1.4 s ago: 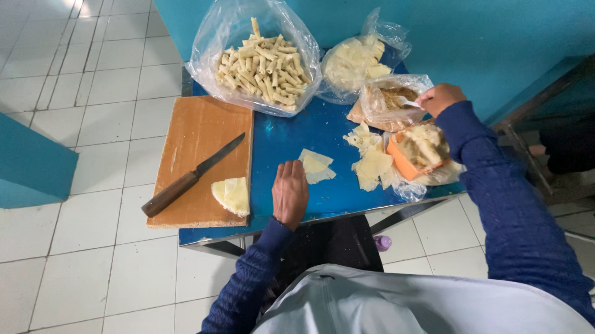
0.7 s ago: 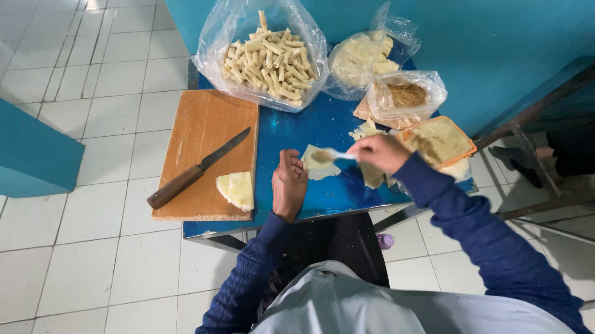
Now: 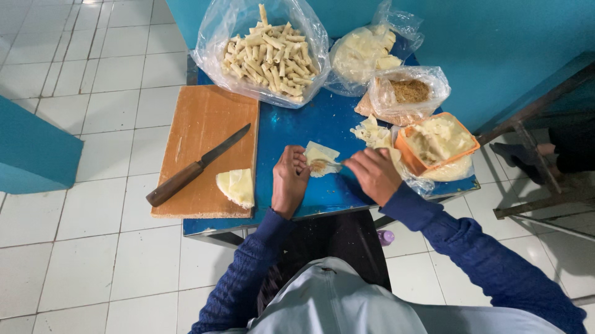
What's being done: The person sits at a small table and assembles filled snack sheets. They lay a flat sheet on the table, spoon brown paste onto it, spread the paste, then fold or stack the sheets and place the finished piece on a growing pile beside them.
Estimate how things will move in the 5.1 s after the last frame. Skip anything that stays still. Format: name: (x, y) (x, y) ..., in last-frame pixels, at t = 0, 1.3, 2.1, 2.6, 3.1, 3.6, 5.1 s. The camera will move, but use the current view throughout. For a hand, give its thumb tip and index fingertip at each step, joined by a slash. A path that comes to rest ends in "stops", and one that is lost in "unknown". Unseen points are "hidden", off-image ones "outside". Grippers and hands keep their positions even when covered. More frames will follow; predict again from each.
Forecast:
white plastic spoon: (330, 164) (423, 99) stops
left hand: (310, 167)/(303, 150) (314, 179)/(314, 161) (312, 156)/(313, 156) (314, 166)/(311, 162) (310, 155)/(310, 157) (304, 163)/(300, 155) (318, 177)/(313, 166)
right hand: (355, 167)/(346, 162) (331, 167)/(326, 158) (324, 158)/(323, 156) (321, 166)/(321, 159) (319, 160)/(319, 153) (327, 159)/(314, 144) (378, 161)/(380, 162)

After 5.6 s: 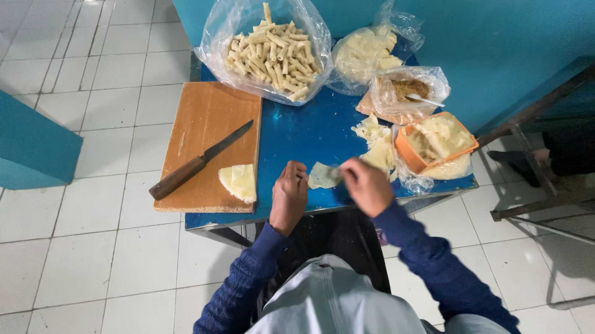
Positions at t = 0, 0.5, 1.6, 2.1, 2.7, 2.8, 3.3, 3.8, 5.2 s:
white plastic spoon: (424, 99) (424, 99) (415, 90) (393, 133) (330, 182) (332, 182) (417, 87) (411, 95) (411, 95)
left hand: (303, 175)/(302, 169) (314, 186)/(306, 169) (314, 187)/(308, 177) (306, 184)/(300, 168) (304, 189)/(295, 170) (305, 191)/(294, 169) (306, 190)/(291, 163) (310, 190)/(299, 166) (312, 181)/(316, 181)
right hand: (344, 171)/(343, 170) (404, 138)/(392, 131) (423, 88)/(421, 88) (408, 137)/(400, 133) (361, 191)/(350, 182) (363, 191)/(352, 181) (422, 89)/(428, 91) (339, 178)/(342, 176) (330, 188)/(322, 178)

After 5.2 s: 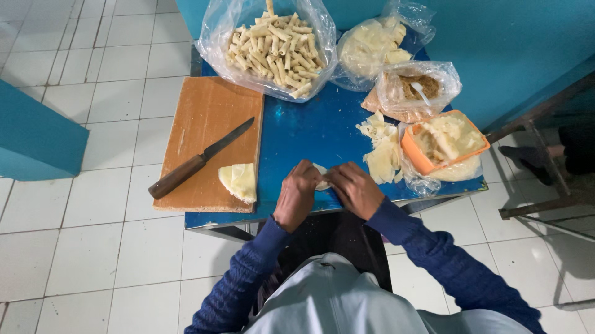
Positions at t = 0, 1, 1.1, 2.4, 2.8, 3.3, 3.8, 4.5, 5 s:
stack of pale pastry sheets: (239, 181) (239, 181) (239, 181) (240, 180) (244, 180) (271, 165) (305, 175) (297, 183) (307, 182)
pale pastry wrapper: (321, 177) (317, 176) (317, 175) (310, 159) hidden hidden hidden hidden hidden
left hand: (315, 179)/(319, 179) (318, 186)/(317, 179) (318, 183)/(316, 180) (238, 180)/(218, 175) (236, 177)/(228, 176) (265, 173)/(254, 163) (296, 177)/(296, 176) (284, 184)/(287, 178) (294, 187)/(299, 185)
right hand: (334, 186)/(326, 176) (325, 180)/(327, 174) (326, 180)/(326, 174) (318, 162)/(305, 143) (308, 86)/(301, 70) (273, 184)/(279, 163) (319, 167)/(319, 167) (392, 176)/(394, 151) (317, 190)/(318, 181)

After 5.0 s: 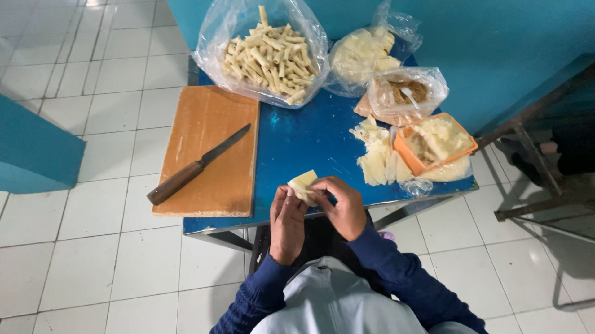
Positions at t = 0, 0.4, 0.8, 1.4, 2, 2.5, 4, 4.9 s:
stack of pale pastry sheets: (303, 186) (302, 190) (298, 190) (288, 192) (291, 191) (295, 196) (301, 186) (298, 183)
thin pale pastry sheet: hidden hidden (312, 182) (339, 127) (313, 154) stops
left hand: (291, 192)/(296, 190) (306, 191)/(302, 186) (294, 189)/(296, 190) (281, 193)/(283, 195) (286, 188)/(285, 185) (286, 188)/(284, 194) (299, 186)/(296, 185) (297, 185)/(296, 181)
right hand: (314, 194)/(315, 186) (316, 191)/(315, 191) (327, 179)/(326, 179) (355, 127)/(356, 125) (320, 164)/(314, 156) (328, 165)/(326, 163) (314, 183)/(309, 181) (315, 194)/(307, 184)

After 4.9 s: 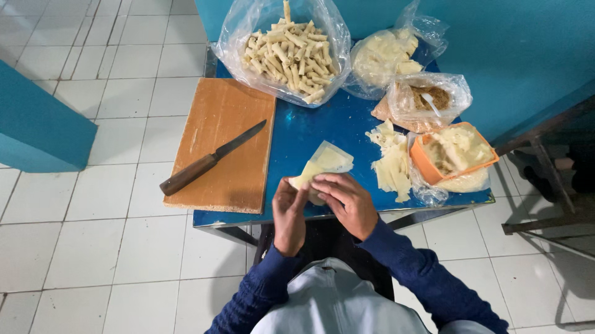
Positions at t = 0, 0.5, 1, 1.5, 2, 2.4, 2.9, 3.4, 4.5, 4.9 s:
stack of pale pastry sheets: (308, 183) (315, 191) (312, 185) (312, 185) (314, 186) (311, 187) (314, 196) (300, 198) (307, 185) (304, 192)
thin pale pastry sheet: hidden hidden hidden hidden hidden (331, 196) (337, 194) (348, 165) (333, 163) hidden
left hand: (307, 184)/(306, 180) (302, 184)/(305, 185) (318, 187)/(312, 179) (324, 191)/(316, 180) (325, 197)/(315, 178) (318, 196)/(314, 180) (311, 200)/(317, 187) (291, 199)/(296, 182) (294, 185)/(302, 183) (290, 187)/(299, 189)
right hand: (325, 195)/(317, 184) (328, 185)/(326, 179) (333, 183)/(327, 185) (331, 189)/(328, 191) (331, 193)/(331, 191) (341, 182)/(336, 184) (338, 184)/(336, 185) (353, 159)/(349, 158) (313, 194)/(316, 180) (346, 169)/(339, 168)

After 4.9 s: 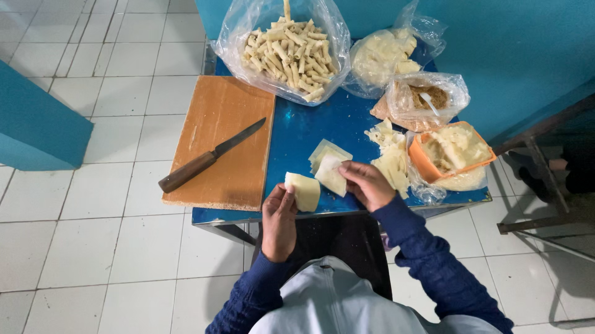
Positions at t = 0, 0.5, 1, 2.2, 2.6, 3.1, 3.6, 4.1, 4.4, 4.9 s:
stack of pale pastry sheets: (303, 191) (301, 195) (311, 191) (316, 196) (314, 189) (311, 200) (306, 195) (311, 190) (310, 191) (297, 187)
thin pale pastry sheet: hidden hidden hidden hidden hidden (348, 146) (327, 169) (330, 166) hidden hidden
left hand: (289, 186)/(298, 187) (282, 189)/(293, 189) (309, 194)/(306, 182) (308, 196)/(307, 190) (308, 196)/(316, 186) (294, 194)/(303, 199) (292, 194)/(292, 196) (303, 189)/(307, 192) (294, 190)/(294, 191) (282, 191)/(284, 192)
right hand: (345, 168)/(338, 167) (339, 167)/(335, 161) (331, 196)/(328, 184) (393, 168)/(391, 160) (327, 200)/(324, 190) (351, 154)/(350, 152) (334, 182)/(330, 176) (320, 190)/(320, 184) (350, 171)/(347, 171) (332, 180)/(328, 174)

